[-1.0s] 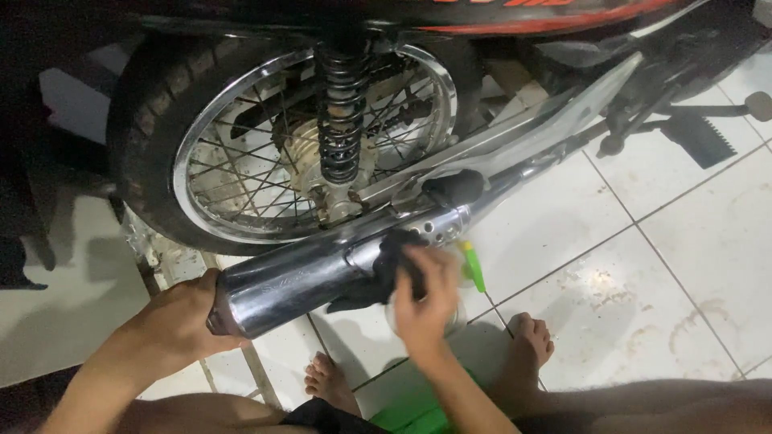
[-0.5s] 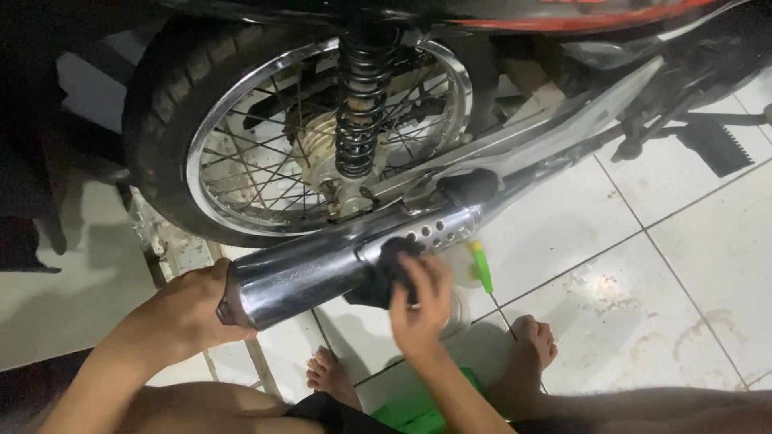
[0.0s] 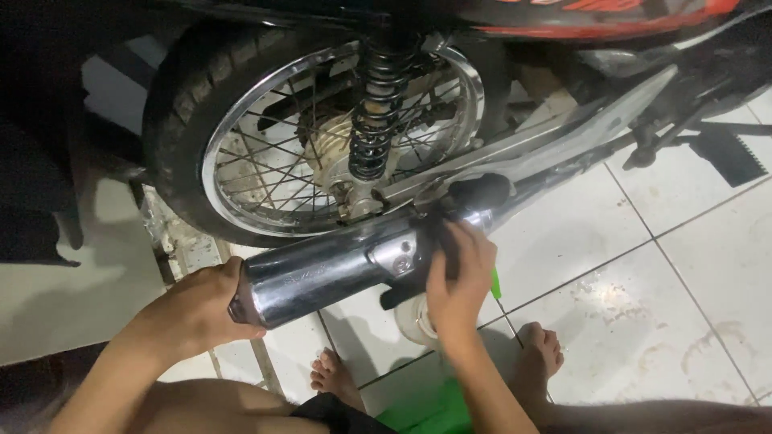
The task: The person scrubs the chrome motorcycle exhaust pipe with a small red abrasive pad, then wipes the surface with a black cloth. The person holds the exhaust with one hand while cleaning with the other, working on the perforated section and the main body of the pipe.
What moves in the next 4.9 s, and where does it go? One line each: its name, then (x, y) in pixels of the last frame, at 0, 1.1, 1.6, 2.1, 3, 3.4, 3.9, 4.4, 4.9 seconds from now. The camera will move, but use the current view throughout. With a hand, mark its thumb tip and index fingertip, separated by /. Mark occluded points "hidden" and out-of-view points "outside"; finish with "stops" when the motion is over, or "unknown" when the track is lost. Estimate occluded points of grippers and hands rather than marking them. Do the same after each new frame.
black cloth: (428, 253) (420, 257) (421, 251) (421, 254) (399, 274) (392, 275) (396, 266) (385, 274) (391, 291)
left hand: (265, 338)/(238, 290) (262, 335)/(240, 299) (261, 335)/(246, 305) (263, 333)/(241, 281) (261, 331)/(240, 312) (260, 331)/(241, 310) (261, 335)/(240, 308) (261, 335)/(238, 310) (260, 335)/(236, 292)
right hand: (443, 251)/(447, 225) (431, 269)/(433, 245) (435, 259)/(436, 234) (434, 264)/(436, 240) (424, 272)/(425, 240) (413, 283)/(408, 246) (412, 289)/(402, 248) (394, 297)/(388, 257) (392, 301)/(393, 269)

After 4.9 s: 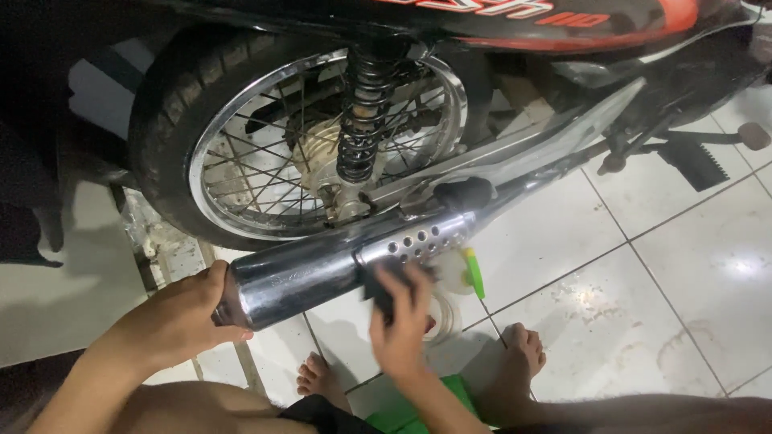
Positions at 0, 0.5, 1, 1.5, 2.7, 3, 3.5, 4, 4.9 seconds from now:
black cloth: (382, 286) (367, 303) (368, 315) stops
small red abrasive pad: (429, 323) (429, 323) hidden hidden (434, 259) (416, 249) (408, 254) (413, 251) (422, 244)
left hand: (250, 338)/(225, 295) (252, 338)/(229, 311) (255, 336)/(229, 302) (257, 335)/(230, 268) (258, 337)/(234, 274) (260, 339)/(225, 258) (257, 340)/(235, 286) (253, 339)/(224, 250) (256, 334)/(223, 250)
right hand: (381, 302)/(382, 271) (365, 318)/(358, 306) (397, 303)/(399, 295) (420, 321)/(419, 315) (421, 270)/(421, 252) (404, 258)/(415, 239) (391, 265)/(399, 246) (394, 266)/(406, 240) (408, 256)/(423, 238)

